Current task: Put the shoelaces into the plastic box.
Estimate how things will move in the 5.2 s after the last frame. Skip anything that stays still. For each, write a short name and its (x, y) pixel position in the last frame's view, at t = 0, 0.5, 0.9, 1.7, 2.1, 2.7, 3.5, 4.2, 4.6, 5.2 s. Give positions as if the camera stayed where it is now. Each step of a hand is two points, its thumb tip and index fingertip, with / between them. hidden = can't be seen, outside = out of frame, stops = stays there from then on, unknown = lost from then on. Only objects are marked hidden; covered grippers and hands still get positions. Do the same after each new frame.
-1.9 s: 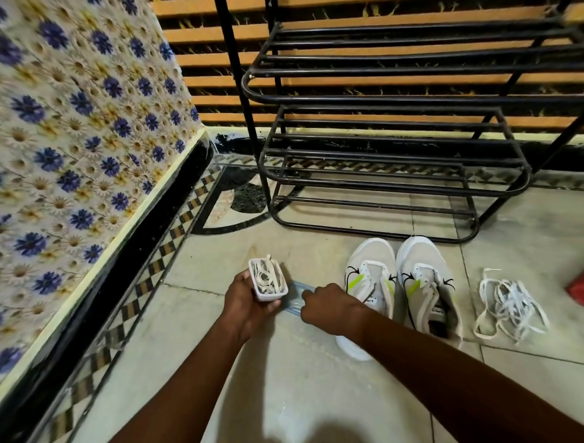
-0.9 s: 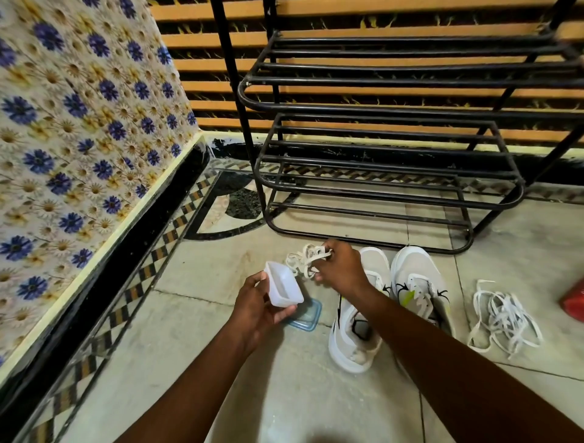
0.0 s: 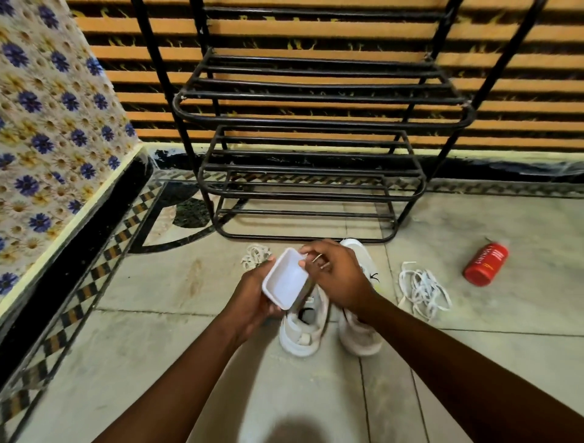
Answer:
small white plastic box: (286, 279) (358, 277) (423, 307) (455, 348) (461, 345) (461, 345) (461, 345) (461, 345) (461, 345) (463, 340)
bunch of white shoelaces: (422, 291) (422, 291) (422, 291) (422, 291) (422, 291) (422, 296) (465, 293) (432, 337) (436, 341) (433, 336)
left hand: (279, 262)/(294, 273) (351, 276)/(340, 256) (405, 326)/(392, 276) (436, 366)/(420, 331) (421, 316)/(416, 301) (427, 288)/(423, 289) (467, 298)/(466, 291) (439, 347)/(435, 344) (429, 345)/(433, 344) (420, 342)/(428, 344)
right hand: (304, 261)/(301, 252) (372, 275)/(372, 269) (430, 306)/(418, 281) (460, 357)/(473, 364) (460, 331)/(467, 329) (444, 316)/(419, 299) (479, 306)/(485, 300) (444, 349)/(445, 348) (462, 353)/(458, 346) (442, 367)/(453, 351)

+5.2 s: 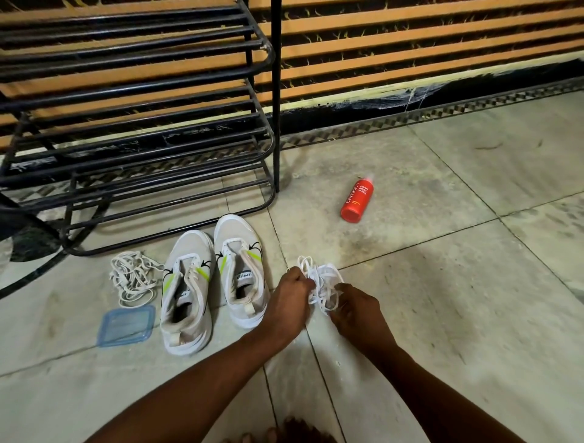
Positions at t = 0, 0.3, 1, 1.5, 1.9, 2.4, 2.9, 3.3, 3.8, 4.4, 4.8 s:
small white plastic box: (328, 281) (325, 281) (325, 282) (329, 280) (316, 288) (314, 288) (326, 288) (324, 289) (323, 286) (319, 289) (323, 281)
left hand: (302, 295)/(310, 294) (303, 294)/(311, 286) (318, 320)/(323, 293) (306, 282)/(314, 276) (309, 286)/(303, 262) (313, 299)/(296, 274) (309, 304)/(318, 279) (310, 303)/(316, 283) (310, 295)/(315, 289) (306, 292)/(316, 287) (307, 301)/(313, 292)
right hand: (327, 309)/(334, 291) (332, 292)/(330, 286) (334, 290)/(329, 296) (329, 303)/(329, 279) (323, 303)/(318, 290) (325, 303)/(324, 300) (332, 287)/(330, 276) (339, 294)/(329, 289) (335, 288)/(328, 265) (341, 300)/(324, 290) (343, 284)/(328, 273)

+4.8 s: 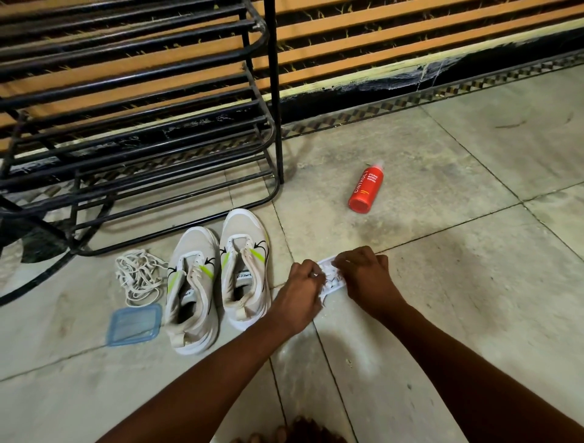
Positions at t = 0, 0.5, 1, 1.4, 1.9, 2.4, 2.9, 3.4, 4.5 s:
right hand: (352, 279)/(336, 267) (323, 306)/(339, 294) (335, 281)/(335, 274) (335, 270)/(332, 274) (334, 275)/(333, 275) (336, 281)/(331, 262) (340, 276)/(343, 278) (349, 279)/(346, 282) (345, 268)/(336, 270)

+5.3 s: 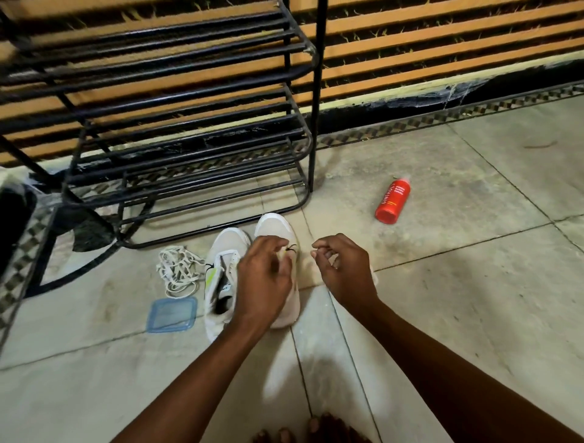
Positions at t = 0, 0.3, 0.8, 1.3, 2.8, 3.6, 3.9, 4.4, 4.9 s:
blue plastic lid: (172, 314) (175, 313) (181, 312) (206, 252) (354, 281) (360, 275) stops
left hand: (285, 254)/(288, 245) (192, 295)/(197, 282) (203, 324)/(168, 309) (224, 269)/(178, 236) (349, 303)/(338, 271) (351, 296)/(341, 271) (347, 294)/(343, 277) (346, 290)/(338, 265) (344, 288)/(339, 258)
right hand: (320, 255)/(316, 248) (282, 258)/(276, 254) (284, 271)/(273, 268) (256, 283)/(255, 242) (362, 296)/(345, 262) (369, 299)/(370, 276) (366, 299)/(368, 270) (363, 295)/(368, 268) (362, 295)/(364, 265)

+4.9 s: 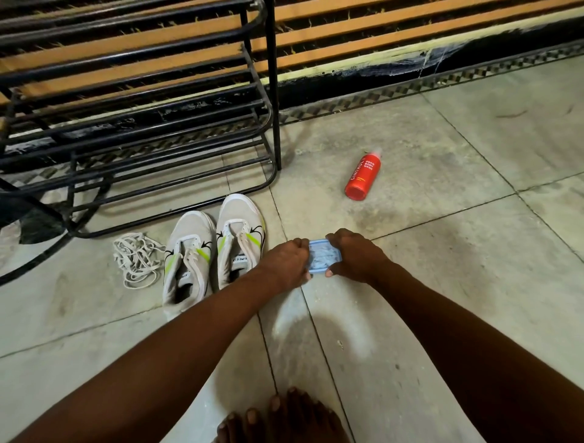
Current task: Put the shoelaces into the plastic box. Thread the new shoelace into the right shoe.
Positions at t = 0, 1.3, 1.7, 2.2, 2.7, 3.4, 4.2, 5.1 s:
small white plastic box: (321, 258) (263, 189) (214, 120) (215, 96) stops
blue plastic lid: (321, 256) (263, 188) (215, 117) (214, 91) stops
bunch of white shoelaces: (321, 258) (262, 188) (212, 118) (213, 92) stops
tangled cream shoelace bundle: (138, 259) (138, 259) (138, 259) (138, 259) (138, 259) (138, 259) (138, 259) (67, 268)
left hand: (309, 268)/(304, 238) (240, 193)/(234, 188) (209, 151)/(198, 120) (214, 121)/(209, 93) (217, 119)/(207, 82) (164, 184)/(159, 175) (126, 294)/(131, 280) (80, 210)/(83, 206)
right hand: (327, 274)/(330, 243) (281, 196)/(289, 195) (234, 131)/(244, 127) (229, 95)/(235, 94) (238, 88)/(241, 91) (210, 168)/(203, 162) (165, 259)/(151, 263) (106, 235)/(99, 208)

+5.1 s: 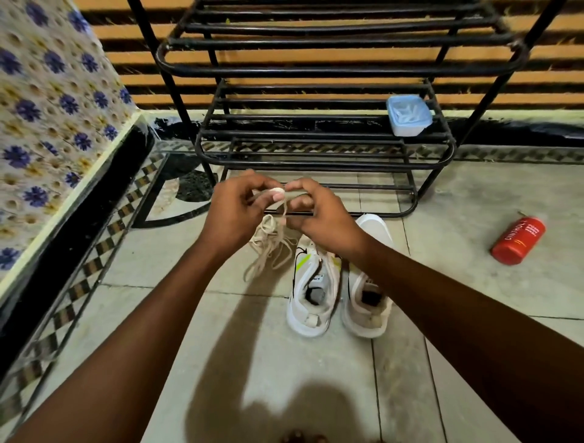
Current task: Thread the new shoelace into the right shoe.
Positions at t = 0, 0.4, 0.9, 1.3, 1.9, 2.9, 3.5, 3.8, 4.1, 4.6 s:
tangled cream shoelace bundle: (269, 242) (275, 251) (275, 251) (275, 251) (275, 251) (275, 251) (280, 241) (248, 231) (239, 230) (235, 227)
cream shoelace: (281, 203) (288, 193) (286, 209) (302, 230) (290, 277) (281, 248) (275, 324) (277, 315) (278, 315) (281, 277)
left hand: (279, 193)/(281, 190) (228, 207)/(229, 211) (204, 231)/(204, 237) (297, 222)/(296, 218) (248, 314)/(249, 309) (276, 254)/(273, 273) (276, 274)/(287, 243) (256, 252)/(259, 233) (251, 252)/(248, 228) (298, 238)/(301, 242)
right hand: (284, 220)/(286, 195) (351, 188)/(348, 187) (362, 190)/(360, 193) (306, 257)/(300, 221) (329, 208)/(335, 223) (315, 204)/(316, 212) (327, 225)/(317, 232) (332, 232)/(321, 237) (330, 239)/(321, 236) (340, 215)/(336, 217)

